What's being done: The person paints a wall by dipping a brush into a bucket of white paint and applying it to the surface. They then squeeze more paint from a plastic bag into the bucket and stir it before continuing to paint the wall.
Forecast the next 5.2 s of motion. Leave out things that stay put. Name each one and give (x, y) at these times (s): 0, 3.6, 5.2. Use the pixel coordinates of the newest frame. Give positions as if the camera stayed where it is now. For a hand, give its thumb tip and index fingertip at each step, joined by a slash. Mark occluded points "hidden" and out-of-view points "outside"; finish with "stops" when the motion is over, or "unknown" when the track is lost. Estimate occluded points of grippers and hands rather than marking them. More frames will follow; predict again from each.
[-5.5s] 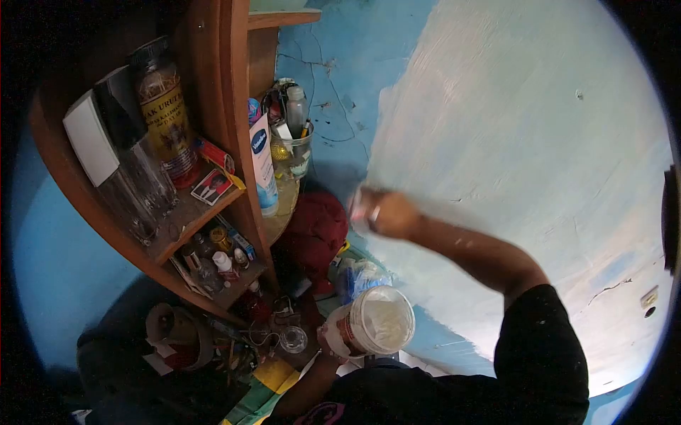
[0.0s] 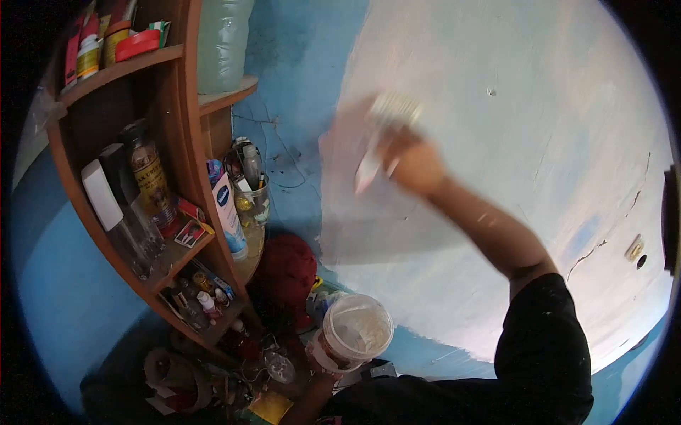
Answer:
wide paintbrush with red-tipped handle: (383, 132) (322, 260) (339, 257)
right hand: (386, 154)/(379, 139) (325, 277)/(313, 270) (342, 280)/(336, 274)

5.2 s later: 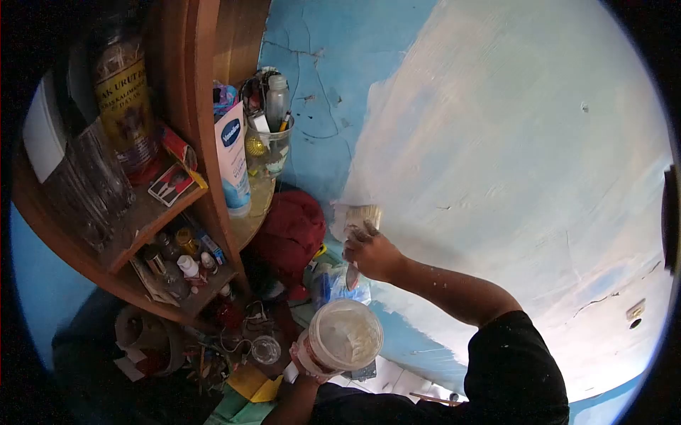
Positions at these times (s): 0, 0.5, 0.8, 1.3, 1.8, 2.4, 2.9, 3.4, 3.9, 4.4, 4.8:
white plastic paint bucket: (339, 338) (351, 330) (344, 332) (387, 330) (384, 350) (387, 338) (375, 319) (366, 310) (358, 324) (354, 334) (354, 333)
wide paintbrush with red-tipped handle: (359, 234) (522, 103) (374, 261) (457, 358) (439, 353) (422, 348) (443, 314) (442, 146) (439, 105) (417, 114) (403, 148)
left hand: (292, 345)/(325, 323) (300, 337)/(334, 315) (303, 339)/(334, 320) (332, 319)/(365, 305) (350, 312)/(372, 311) (345, 307)/(369, 301) (323, 308)/(351, 297) (317, 304)/(350, 289) (307, 318)/(341, 306) (309, 336)/(335, 315) (310, 329)/(337, 315)
right hand: (357, 262)/(351, 253) (496, 128)/(497, 104) (385, 266)/(374, 256) (469, 368)/(455, 360) (423, 369)/(412, 357) (417, 365)/(411, 351) (446, 328)/(442, 321) (429, 158)/(427, 141) (433, 138)/(419, 119) (417, 127)/(401, 113) (396, 179)/(384, 163)

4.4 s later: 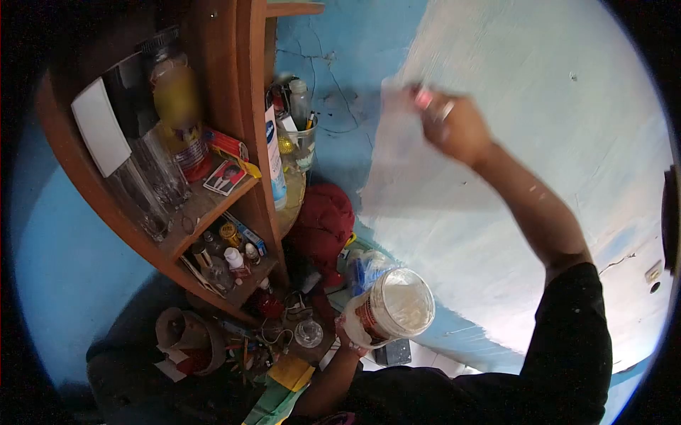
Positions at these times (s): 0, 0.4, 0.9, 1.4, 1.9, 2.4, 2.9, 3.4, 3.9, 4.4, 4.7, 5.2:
white plastic paint bucket: (390, 309) (390, 311) (389, 310) (380, 313) (387, 311) (390, 312) (386, 313) (388, 316) (389, 312) (402, 306) (392, 295) (403, 307)
wide paintbrush with red-tipped handle: (426, 101) (417, 132) (469, 56) (421, 201) (417, 217) (499, 82) (486, 58) (391, 192) (476, 75) (590, 86) (497, 146) (544, 12)
left hand: (349, 314)/(371, 294) (348, 309)/(372, 295) (347, 314)/(373, 294) (333, 317)/(367, 297) (338, 321)/(373, 296) (342, 318)/(373, 298) (338, 318)/(369, 297) (337, 322)/(370, 301) (338, 321)/(371, 298) (345, 322)/(385, 292) (352, 310)/(389, 288) (344, 314)/(383, 292)
right hand: (427, 113)/(412, 102) (415, 160)/(403, 147) (459, 82)/(456, 63) (426, 215)/(416, 201) (418, 238)/(414, 228) (481, 110)/(477, 88) (477, 75)/(469, 55) (389, 207)/(377, 196) (467, 108)/(456, 89) (573, 103)/(573, 82) (494, 176)/(483, 160) (544, 32)/(531, 9)

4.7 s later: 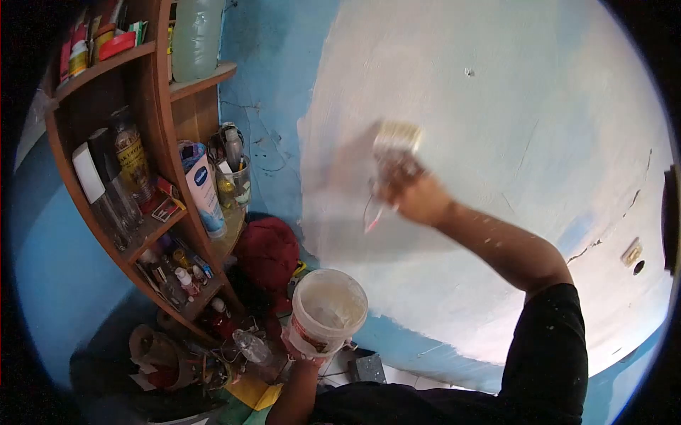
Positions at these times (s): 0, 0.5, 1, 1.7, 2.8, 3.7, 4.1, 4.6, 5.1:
white plastic paint bucket: (325, 312) (335, 324) (327, 334) (357, 325) (450, 334) (374, 344) (355, 346) (390, 352) (415, 370)
wide paintbrush with red-tipped handle: (390, 161) (396, 18) (372, 102) (534, 133) (552, 215) (436, 350) (382, 349) (418, 356) (444, 377)
left hand: (287, 325)/(323, 307) (280, 329)/(317, 310) (273, 341)/(312, 316) (318, 339)/(364, 321) (429, 358)/(445, 320) (327, 332)/(345, 317) (313, 313)/(333, 308) (359, 324)/(382, 321) (389, 343)/(403, 341)
right hand: (392, 191)/(378, 177) (400, 38)/(381, 21) (384, 126)/(368, 107) (519, 142)/(514, 130) (559, 226)/(557, 210) (452, 361)/(438, 352) (391, 362)/(383, 349) (408, 367)/(410, 350) (439, 384)/(441, 372)

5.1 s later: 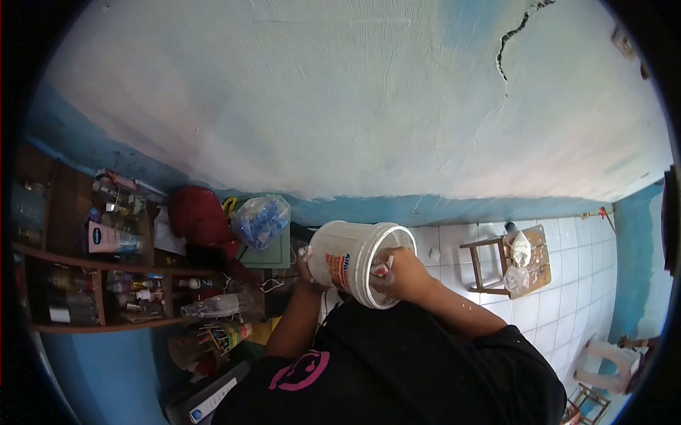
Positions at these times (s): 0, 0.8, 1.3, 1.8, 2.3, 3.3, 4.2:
white plastic paint bucket: (358, 262) (369, 265) (329, 237) (308, 246) (314, 247) (346, 242) (388, 246)
wide paintbrush with red-tipped handle: (380, 270) (401, 269) (405, 211) (388, 208) (399, 188) (450, 193) (587, 141)
left hand: (303, 248)/(331, 233) (319, 261)/(340, 242) (284, 241)/(304, 224) (265, 243)/(289, 231) (267, 248)/(291, 233) (294, 244)/(322, 225) (334, 245)/(361, 219)
right hand: (374, 282)/(374, 264) (398, 280)/(394, 268) (431, 222)/(420, 216) (396, 218)/(395, 214) (400, 212)/(401, 203) (453, 199)/(448, 197) (586, 165)/(575, 159)

